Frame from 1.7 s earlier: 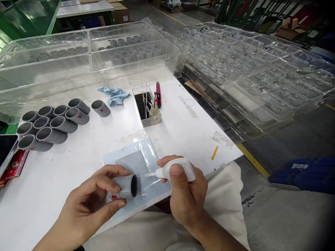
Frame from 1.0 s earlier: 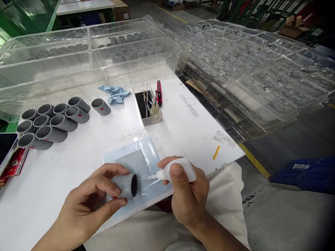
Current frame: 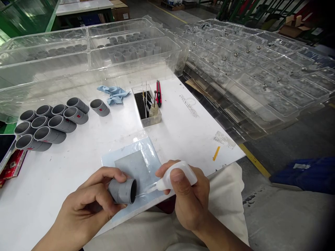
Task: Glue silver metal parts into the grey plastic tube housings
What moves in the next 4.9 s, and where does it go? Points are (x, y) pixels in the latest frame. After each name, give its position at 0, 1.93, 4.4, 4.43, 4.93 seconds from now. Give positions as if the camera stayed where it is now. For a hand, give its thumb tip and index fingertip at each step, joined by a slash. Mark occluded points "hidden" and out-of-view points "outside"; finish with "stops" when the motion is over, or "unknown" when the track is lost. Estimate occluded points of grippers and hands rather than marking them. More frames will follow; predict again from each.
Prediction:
grey plastic tube housing: (122, 191) (122, 193) (125, 182) stops
white glue bottle: (178, 176) (172, 173) (174, 108) stops
left hand: (118, 202)/(108, 222) (118, 204)/(104, 231) (119, 188)/(122, 168) stops
right hand: (171, 171)/(158, 180) (162, 167)/(153, 176) unknown

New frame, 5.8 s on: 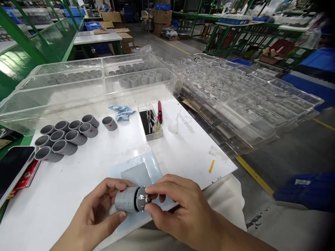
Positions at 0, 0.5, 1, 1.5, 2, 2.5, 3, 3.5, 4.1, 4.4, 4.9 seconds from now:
grey plastic tube housing: (127, 199) (128, 200) (128, 202) (130, 200) (131, 197) (131, 201) (128, 200) (123, 194) (127, 191) stops
round silver metal part: (142, 199) (141, 200) (141, 201) (144, 199) (144, 196) (145, 200) (143, 197) (136, 195) (129, 192) stops
thin dark-handled metal tool: hidden hidden hidden hidden hidden hidden hidden hidden (151, 122) (154, 117) (122, 191)
left hand: (126, 205)/(124, 190) (127, 207)/(125, 192) (127, 209)/(125, 194) (130, 210)/(128, 191) (127, 205)/(125, 198) (122, 210)/(127, 207) (124, 211)/(126, 201) (124, 208)/(127, 179) (133, 197)/(131, 179) (136, 205)/(133, 183) (135, 203)/(132, 181)
right hand: (147, 206)/(144, 193) (147, 208)/(143, 194) (150, 206)/(142, 197) (151, 203)/(142, 191) (153, 202)/(143, 193) (155, 202)/(146, 199) (153, 200)/(146, 199) (145, 192)/(133, 189) (155, 118)/(156, 121) (160, 112)/(161, 113) (131, 191)/(124, 190)

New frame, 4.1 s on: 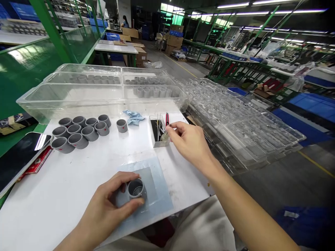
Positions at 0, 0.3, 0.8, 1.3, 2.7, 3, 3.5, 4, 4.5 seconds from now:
grey plastic tube housing: (136, 190) (138, 194) (137, 192) (137, 192) (135, 194) (135, 195) (134, 192) (134, 198) (137, 198)
thin dark-handled metal tool: (165, 130) (174, 127) (147, 183) (147, 184) (187, 135) (188, 136) (182, 126) (145, 192) (149, 186)
left hand: (140, 196)/(139, 179) (143, 204)/(142, 183) (142, 202)/(141, 181) (142, 202)/(141, 181) (144, 201)/(137, 181) (148, 205)/(138, 185) (142, 198)/(141, 181) (139, 198)/(140, 187) (140, 198)/(142, 184)
right hand: (169, 128)/(167, 130) (176, 124)/(176, 125) (148, 187)/(143, 184) (149, 188)/(143, 185) (182, 133)/(185, 137) (181, 136)/(188, 133) (184, 131)/(182, 131) (146, 195)/(140, 192) (150, 187)/(146, 187)

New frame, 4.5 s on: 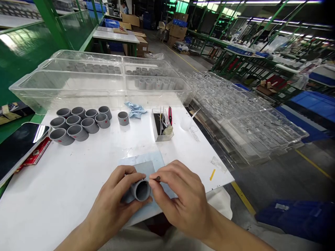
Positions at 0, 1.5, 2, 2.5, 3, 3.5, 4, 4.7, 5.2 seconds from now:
grey plastic tube housing: (124, 118) (124, 118) (124, 118) (124, 118) (118, 125) (133, 182) (130, 188) (131, 196) (132, 200)
white glue bottle: (186, 123) (186, 123) (186, 123) (186, 123) (187, 122) (202, 165) (202, 194) (191, 191) (184, 189)

